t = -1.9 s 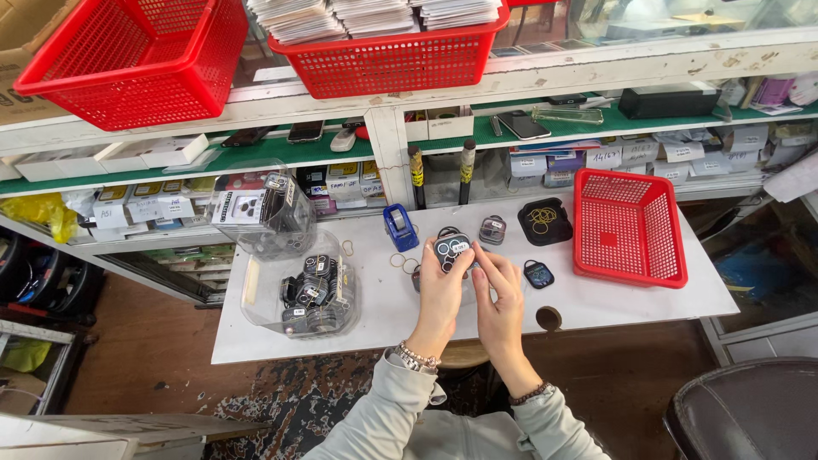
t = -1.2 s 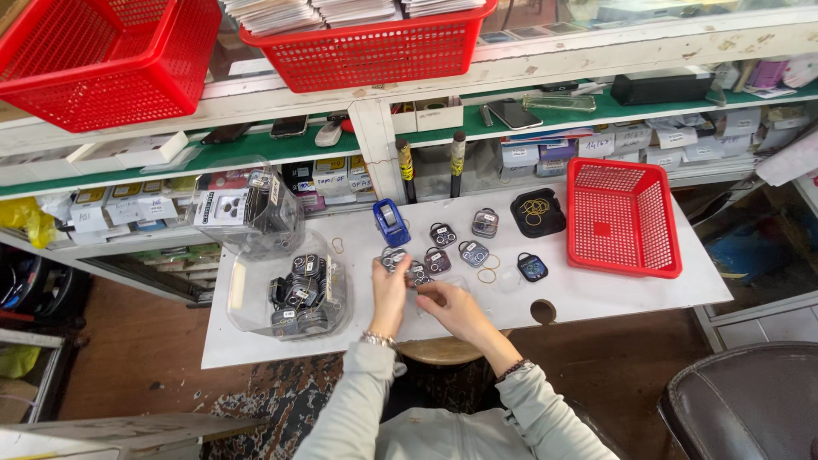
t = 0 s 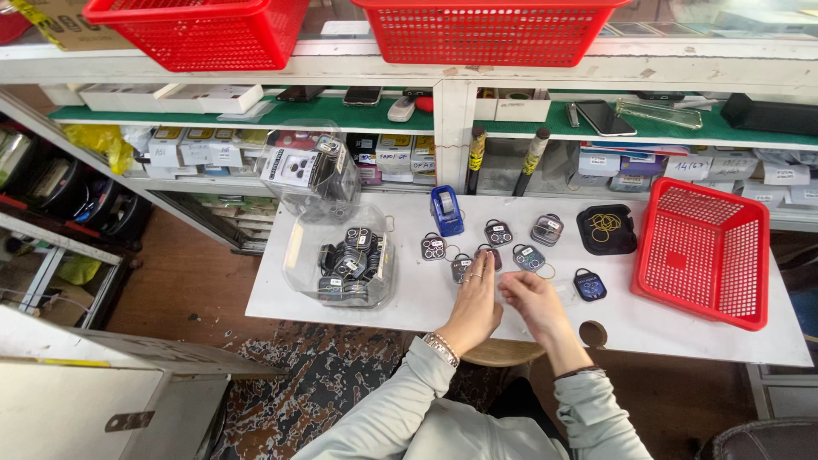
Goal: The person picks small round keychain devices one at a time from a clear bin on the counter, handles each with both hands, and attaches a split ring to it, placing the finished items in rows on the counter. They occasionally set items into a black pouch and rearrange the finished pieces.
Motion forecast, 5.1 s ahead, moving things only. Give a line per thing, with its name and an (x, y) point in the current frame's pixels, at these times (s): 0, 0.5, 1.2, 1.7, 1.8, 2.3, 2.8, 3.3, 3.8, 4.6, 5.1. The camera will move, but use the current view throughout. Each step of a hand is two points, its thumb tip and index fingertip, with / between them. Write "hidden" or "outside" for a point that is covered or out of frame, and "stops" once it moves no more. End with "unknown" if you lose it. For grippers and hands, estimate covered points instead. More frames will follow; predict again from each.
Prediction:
dark lens protector case: (461, 267) (461, 267) (464, 273) (455, 236) (460, 237) (454, 254) (436, 287) stops
grey lens protector case: (497, 233) (497, 233) (495, 234) (497, 228) (497, 229) (511, 258) (461, 286) (473, 294) stops
maroon lens protector case: (489, 256) (489, 256) (489, 256) (489, 256) (489, 256) (489, 256) (489, 256) (489, 256) (486, 236) (493, 227) (492, 240)
left hand: (495, 298)/(488, 252) (369, 198)/(377, 203) (462, 292)/(466, 260) (460, 263)/(449, 226) (465, 265)/(454, 226) (459, 279)/(453, 240) (434, 307)/(432, 275) (449, 285)/(445, 264) (474, 253)/(483, 240) (480, 252)/(483, 223) (367, 230)/(347, 230)
right hand: (504, 273)/(501, 272) (521, 295)/(525, 280) (479, 243)/(512, 230) (485, 252)/(509, 216) (486, 255)/(511, 216) (521, 261)/(514, 247) (453, 291)/(459, 270) (469, 291)/(486, 268) (478, 257)/(493, 220) (481, 252)/(511, 217) (468, 250)/(476, 226)

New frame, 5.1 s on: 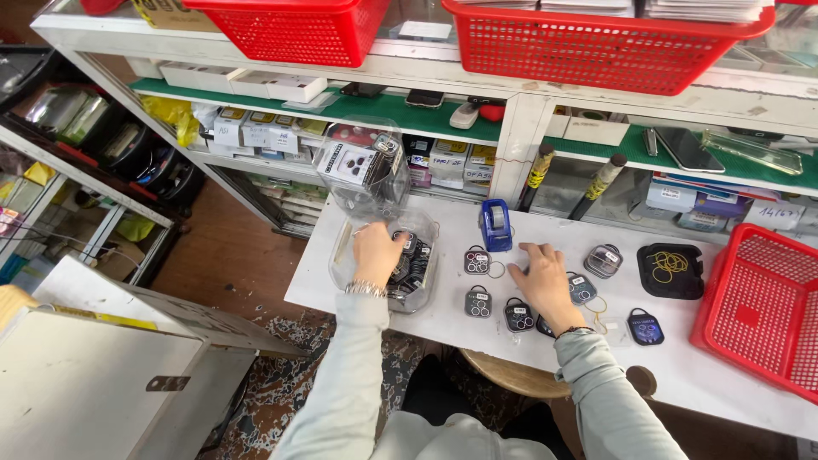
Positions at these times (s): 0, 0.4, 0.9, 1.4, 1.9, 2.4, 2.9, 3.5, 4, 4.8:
bundle of lens protector cases: hidden (407, 230) (504, 245) (511, 298) (536, 271) (553, 290) (555, 258) (540, 253) (547, 259) (510, 259)
stack of lens protector cases: hidden hidden hidden hidden hidden hidden hidden (615, 257) (594, 272) (557, 269)
left hand: (409, 233)/(389, 230) (417, 243)/(399, 219) (476, 236)/(491, 211) (511, 279)/(521, 285) (524, 259)/(531, 251) (547, 266)/(570, 284) (545, 246)/(565, 244) (521, 241)/(547, 237) (537, 254)/(549, 233) (492, 256)/(514, 238)
right hand: (510, 268)/(521, 244) (472, 258)/(475, 236) (501, 263)/(515, 227) (535, 324)/(543, 319) (583, 302)/(595, 287) (576, 290)/(570, 247) (580, 269)/(581, 264) (628, 264)/(621, 247) (606, 281)/(596, 263) (567, 274)/(564, 263)

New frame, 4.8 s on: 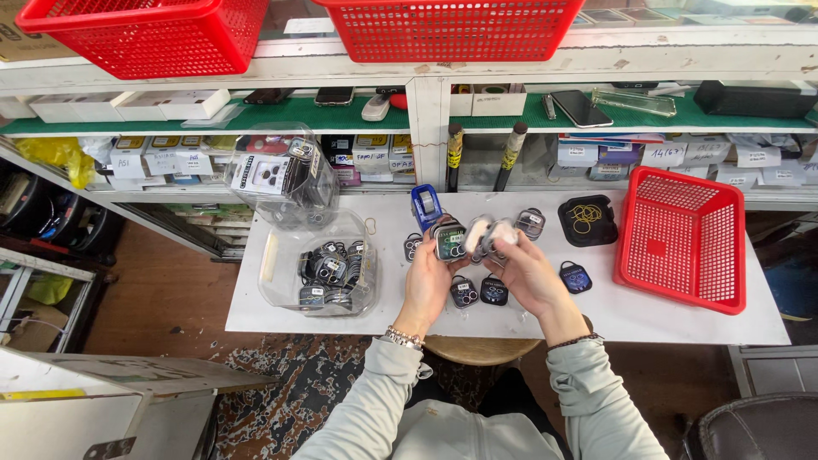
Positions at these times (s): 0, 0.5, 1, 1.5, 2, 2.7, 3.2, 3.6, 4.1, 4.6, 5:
dark lens protector case: (421, 286) (421, 286) (421, 286) (421, 286) (421, 286) (421, 286) (421, 286) (421, 286) (421, 286) (424, 283) (447, 257)
bundle of lens protector cases: (449, 239) (465, 233) (463, 233) (449, 236) (449, 231) (433, 228) (442, 224) (469, 218) stops
stack of lens protector cases: (492, 239) (511, 245) (512, 247) (534, 233) (485, 217) (480, 209) (479, 213) (502, 248) (511, 213) (495, 218) (497, 219)
left hand: (430, 239)/(448, 218) (455, 237)/(466, 214) (468, 244)/(469, 217) (436, 238)/(459, 225) (447, 240)/(456, 224) (433, 234)/(442, 222) (435, 234)/(447, 220) (450, 248)/(445, 235) (400, 242)/(397, 229) (441, 297)/(414, 274) (460, 276)/(442, 242)
right hand: (501, 242)/(498, 232) (520, 249)/(509, 238) (518, 251)/(505, 237) (546, 235)/(538, 220) (473, 212)/(496, 195) (496, 219)/(485, 200) (493, 226)/(483, 208) (504, 246)/(509, 237) (507, 210)/(522, 193) (493, 223)/(507, 213) (464, 261)/(458, 245)

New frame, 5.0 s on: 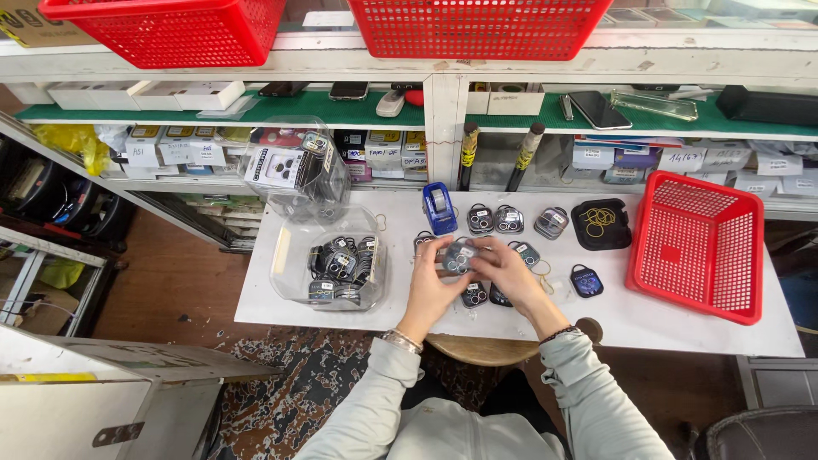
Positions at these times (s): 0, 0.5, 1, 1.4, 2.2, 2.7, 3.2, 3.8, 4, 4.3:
dark lens protector case: (459, 257) (484, 265) (483, 259) (484, 248) (503, 256) stops
left hand: (469, 276)/(452, 241) (462, 253)/(481, 243) (470, 244)/(486, 239) (468, 237)/(478, 222) (492, 253)/(492, 236) (482, 242)/(486, 230) stops
right hand: (473, 260)/(468, 244) (474, 275)/(485, 238) (483, 264)/(486, 233) (496, 254)/(498, 229) (510, 245)/(503, 235) (507, 244)/(499, 231) stops

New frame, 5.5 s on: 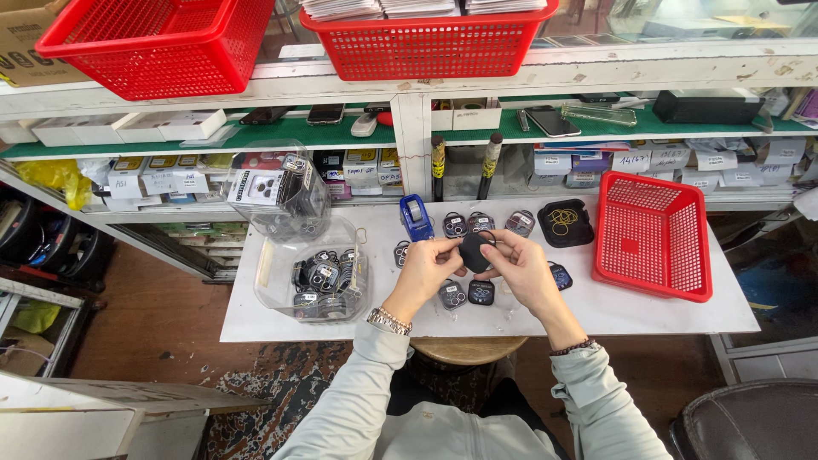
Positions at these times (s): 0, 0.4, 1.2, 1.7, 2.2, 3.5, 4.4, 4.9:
dark lens protector case: (476, 252) (476, 254) (485, 254) (484, 257) (500, 235) (461, 247) (460, 256) (423, 284)
clear plastic case lid: hidden hidden hidden hidden hidden hidden (435, 264) (402, 289)
left hand: (461, 256)/(467, 243) (458, 253)/(465, 248) (468, 241)/(472, 248) (466, 247)/(470, 257) (423, 283)/(426, 276) (445, 246)/(456, 237) (433, 259)/(449, 250) (402, 276)/(414, 266)
right hand: (484, 247)/(475, 237) (485, 251)/(476, 238) (500, 244)/(486, 239) (501, 255)/(491, 247) (516, 237)/(507, 228) (466, 249)/(474, 227) (476, 255)/(463, 251) (435, 280)/(432, 267)

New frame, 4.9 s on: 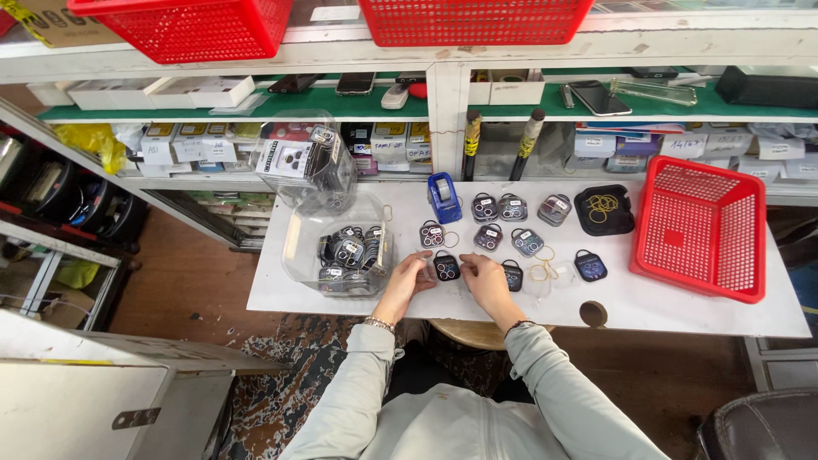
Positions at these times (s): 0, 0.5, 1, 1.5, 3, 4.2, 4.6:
grey lens protector case: (477, 281) (477, 281) (477, 281) (477, 281) (475, 260) (500, 238) (496, 239)
left hand: (426, 257)/(438, 247) (425, 257)/(435, 248) (419, 271)/(423, 253) (428, 278)/(418, 256) (475, 281)/(467, 248) (483, 236)/(494, 229) (481, 238)/(492, 230)
right hand: (458, 263)/(456, 249) (462, 272)/(456, 259) (452, 270)/(454, 260) (486, 237)/(476, 235) (486, 264)/(490, 251) (507, 243)/(502, 232) (506, 244)/(500, 233)

